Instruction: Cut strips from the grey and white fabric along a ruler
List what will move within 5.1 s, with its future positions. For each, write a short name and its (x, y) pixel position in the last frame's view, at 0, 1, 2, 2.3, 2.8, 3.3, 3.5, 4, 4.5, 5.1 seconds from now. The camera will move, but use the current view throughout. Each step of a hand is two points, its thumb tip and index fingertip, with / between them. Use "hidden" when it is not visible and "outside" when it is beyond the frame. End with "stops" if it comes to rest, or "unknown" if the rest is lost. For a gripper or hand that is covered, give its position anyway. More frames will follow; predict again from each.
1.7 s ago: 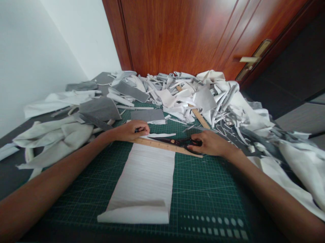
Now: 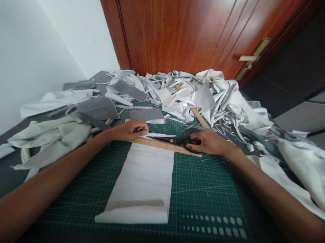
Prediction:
black scissors: (174, 141) (174, 141) (173, 141) (173, 141) (173, 141) (174, 140) (174, 141) (171, 140) (165, 138) (165, 138)
left hand: (148, 132)/(144, 134) (148, 132)/(144, 134) (148, 132)/(144, 134) (148, 132)/(144, 134) (148, 131)/(144, 134) (148, 132)/(144, 134) (148, 132)/(144, 134) (148, 132)/(142, 134) (148, 131)/(143, 134) (143, 127)/(145, 132)
right hand: (186, 146)/(195, 147) (186, 146)/(194, 147) (186, 146)/(196, 147) (186, 146)/(195, 146) (186, 146)/(196, 147) (188, 147)/(196, 146) (188, 147)/(197, 145) (184, 146)/(195, 146) (177, 144)/(187, 143) (177, 145)/(187, 144)

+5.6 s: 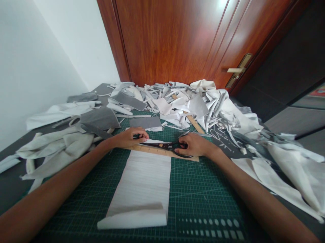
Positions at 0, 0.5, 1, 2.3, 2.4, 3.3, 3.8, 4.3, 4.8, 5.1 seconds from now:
left hand: (148, 140)/(146, 141) (148, 139)/(145, 141) (147, 139)/(145, 141) (148, 137)/(144, 140) (147, 137)/(144, 139) (146, 137)/(144, 140) (147, 137)/(143, 139) (146, 136)/(143, 139) (145, 134)/(142, 137) (144, 133)/(142, 136)

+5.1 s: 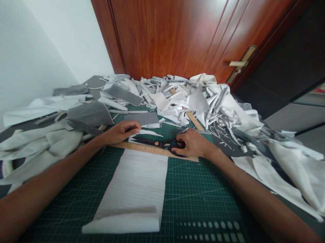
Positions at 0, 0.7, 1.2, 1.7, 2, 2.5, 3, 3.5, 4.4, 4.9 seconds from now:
black scissors: (159, 144) (153, 141) (152, 142) (153, 142) (153, 142) (153, 139) (174, 119) (205, 107) (194, 133) (189, 142)
thin white fabric strip: (149, 132) (149, 132) (146, 126) (135, 115) (140, 115) (138, 115) (145, 132) (146, 137) (146, 134) (146, 133)
left hand: (140, 130)/(137, 133) (140, 131)/(138, 133) (140, 128)/(136, 130) (131, 114)/(129, 119) (134, 116)/(131, 115) (131, 114)/(128, 112) (141, 132)/(142, 129) (145, 140)/(142, 139) (143, 135)/(141, 137) (141, 133)/(139, 136)
right hand: (172, 149)/(181, 148) (165, 147)/(174, 147) (165, 148)/(174, 147) (165, 147)/(174, 147) (165, 147)/(174, 147) (171, 137)/(179, 146) (183, 127)/(182, 135) (192, 122)/(192, 131) (200, 147)/(206, 140) (200, 147)/(204, 142)

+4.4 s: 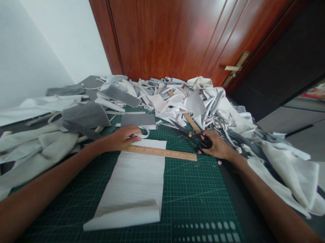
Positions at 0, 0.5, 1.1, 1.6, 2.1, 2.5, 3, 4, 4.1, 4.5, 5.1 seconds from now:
black scissors: (191, 135) (186, 143) (184, 144) stops

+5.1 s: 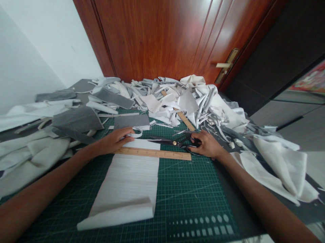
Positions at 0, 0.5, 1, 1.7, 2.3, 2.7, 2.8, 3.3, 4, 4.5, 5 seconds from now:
black scissors: (177, 143) (177, 143) (176, 143) (177, 143) (177, 144) (176, 143) (176, 143) (185, 125) (221, 112) (218, 117) (187, 128)
right hand: (188, 147)/(194, 145) (188, 147)/(193, 145) (188, 147)/(194, 146) (188, 147)/(195, 145) (188, 147)/(195, 146) (188, 147)/(195, 146) (187, 146)/(195, 146) (191, 136)/(198, 140) (217, 126)/(206, 133) (212, 131)/(199, 132) (187, 140)/(193, 141)

